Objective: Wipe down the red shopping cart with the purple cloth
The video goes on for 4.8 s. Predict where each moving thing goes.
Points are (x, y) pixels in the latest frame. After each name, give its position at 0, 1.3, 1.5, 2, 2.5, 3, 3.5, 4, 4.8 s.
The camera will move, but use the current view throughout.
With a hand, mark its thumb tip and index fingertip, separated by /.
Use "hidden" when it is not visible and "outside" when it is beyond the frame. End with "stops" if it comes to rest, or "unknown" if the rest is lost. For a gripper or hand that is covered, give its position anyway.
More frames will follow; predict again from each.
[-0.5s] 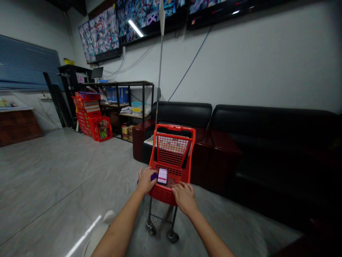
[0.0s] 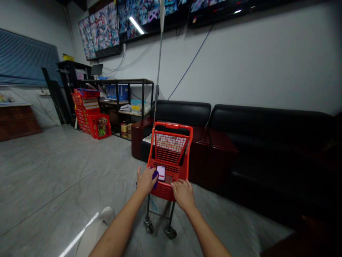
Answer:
red shopping cart: (170, 158) (169, 163) (169, 163) (170, 165) (170, 165) (172, 165) (177, 166) (182, 167) (179, 168)
purple cloth: (154, 176) (156, 180) (160, 183) (159, 185) (161, 185) (151, 183) (156, 184) (162, 189) (154, 185)
left hand: (157, 176)/(158, 171) (160, 180)/(159, 175) (163, 182)/(162, 176) (161, 184)/(160, 177) (164, 185)/(163, 178) (154, 183)/(155, 177) (160, 184)/(160, 179) (165, 188)/(165, 183) (156, 184)/(155, 180)
right hand: (172, 183)/(171, 186) (170, 186)/(168, 186) (172, 186)/(170, 188) (169, 188)/(167, 185) (170, 188)/(169, 187) (169, 190)/(168, 182) (170, 189)/(170, 184) (172, 192)/(173, 187) (168, 183)/(169, 177)

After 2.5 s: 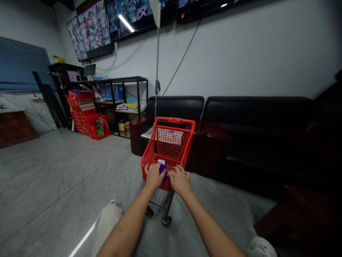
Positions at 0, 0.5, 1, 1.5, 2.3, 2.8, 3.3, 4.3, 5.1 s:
red shopping cart: (169, 153) (170, 152) (175, 152) (179, 153) (177, 154) (176, 156) (180, 158) (183, 159) (184, 161)
purple cloth: (162, 171) (153, 170) (158, 170) (163, 174) (156, 171) (145, 169) (153, 165) (152, 165) (161, 164)
left hand: (165, 170)/(163, 165) (155, 170)/(156, 165) (161, 169)/(160, 166) (165, 173)/(165, 168) (157, 170)/(156, 166) (146, 167)/(146, 164) (155, 164)/(152, 159) (153, 162)/(150, 159) (163, 162)/(160, 158)
right hand: (170, 172)/(169, 172) (170, 173)/(168, 167) (171, 173)/(170, 170) (172, 175)/(173, 172) (168, 168)/(169, 163) (166, 166)/(166, 164) (165, 166)/(165, 165) (164, 166)/(163, 165) (177, 164)/(177, 166)

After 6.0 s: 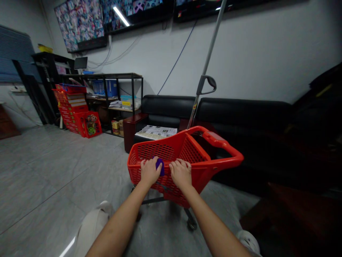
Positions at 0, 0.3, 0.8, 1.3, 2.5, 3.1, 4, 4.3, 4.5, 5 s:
red shopping cart: (177, 161) (177, 162) (178, 163) (175, 163) (172, 163) (169, 162) (164, 160) stops
purple cloth: (160, 166) (148, 164) (163, 164) (159, 163) (159, 160) (164, 160) (169, 158) (169, 158) (162, 157) (164, 157)
left hand: (161, 163)/(159, 158) (149, 162)/(147, 158) (164, 161)/(162, 157) (161, 160)/(159, 157) (160, 157)/(159, 155) (164, 157)/(164, 154) (169, 156)/(169, 152) (169, 155)/(170, 151) (163, 154)/(163, 150) (165, 153)/(166, 150)
right hand: (171, 164)/(171, 166) (170, 166)/(169, 166) (178, 165)/(177, 168) (176, 164)/(175, 167) (183, 163)/(181, 162) (184, 164)/(181, 160) (182, 162)/(180, 160) (185, 164)/(184, 158) (193, 166)/(194, 157) (190, 165)/(191, 162)

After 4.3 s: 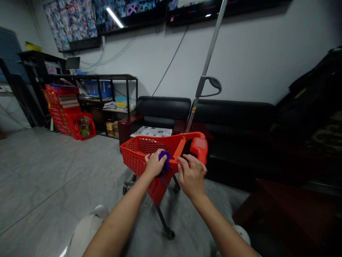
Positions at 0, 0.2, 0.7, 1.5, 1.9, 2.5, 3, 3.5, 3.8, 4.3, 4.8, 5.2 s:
red shopping cart: (159, 161) (159, 161) (161, 161) (162, 158) (164, 159) (165, 158) stops
purple cloth: (165, 158) (158, 158) (159, 157) (160, 155) (160, 155) (158, 154) (164, 153) (157, 151) (151, 149) (153, 150) (152, 150) (155, 150)
left hand: (165, 155)/(165, 151) (159, 154)/(159, 151) (160, 154)/(161, 150) (162, 153)/(163, 149) (161, 152)/(163, 148) (158, 152)/(160, 148) (164, 155)/(164, 147) (160, 152)/(159, 143) (153, 149)/(152, 142) (154, 149)/(152, 141) (155, 148)/(152, 141) (158, 148)/(156, 141)
right hand: (180, 164)/(179, 158) (187, 165)/(188, 157) (184, 165)/(186, 161) (183, 166)/(182, 157) (180, 165)/(179, 157) (180, 159)/(179, 151) (174, 156)/(175, 148) (169, 154)/(170, 146) (174, 153)/(173, 146) (170, 154)/(169, 147) (167, 153)/(167, 146) (164, 154)/(165, 147)

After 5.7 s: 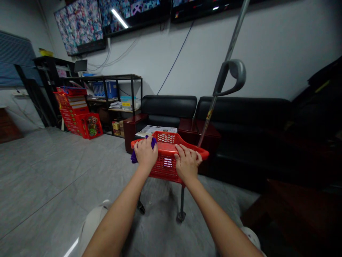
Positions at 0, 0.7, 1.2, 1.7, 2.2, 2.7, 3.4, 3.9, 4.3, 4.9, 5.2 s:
purple cloth: (152, 144) (162, 144) (158, 142) (159, 140) (162, 140) (162, 141) (170, 145) (171, 147) (163, 144) (167, 148) (172, 150)
left hand: (154, 144)/(152, 138) (165, 147)/(163, 137) (161, 144)/(159, 136) (161, 141)/(160, 134) (162, 140)/(161, 133) (163, 141)/(162, 133) (171, 147)/(170, 138) (171, 149)/(172, 140) (163, 144)/(163, 137) (168, 150)/(168, 141) (173, 153)/(173, 143)

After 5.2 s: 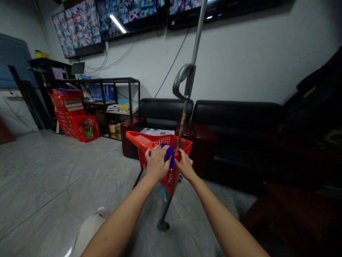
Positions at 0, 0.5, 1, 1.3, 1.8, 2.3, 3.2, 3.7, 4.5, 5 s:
purple cloth: (169, 154) (141, 147) (135, 148) (139, 162) (141, 167) (142, 161) (154, 156) (150, 154) (158, 157) (153, 155)
left hand: (170, 157)/(170, 147) (141, 147)/(140, 140) (136, 150)/(131, 142) (145, 168)/(145, 162) (145, 174)/(147, 167) (149, 168)/(149, 159) (160, 160)/(157, 152) (154, 158)/(152, 151) (161, 161)/(159, 157) (156, 158)/(153, 156)
right hand: (173, 158)/(177, 149) (160, 160)/(160, 153) (153, 164)/(153, 154) (151, 164)/(149, 155) (152, 168)/(150, 156) (152, 169)/(154, 155) (170, 166)/(167, 161) (168, 166)/(166, 162) (173, 168)/(171, 164) (172, 169)/(171, 167)

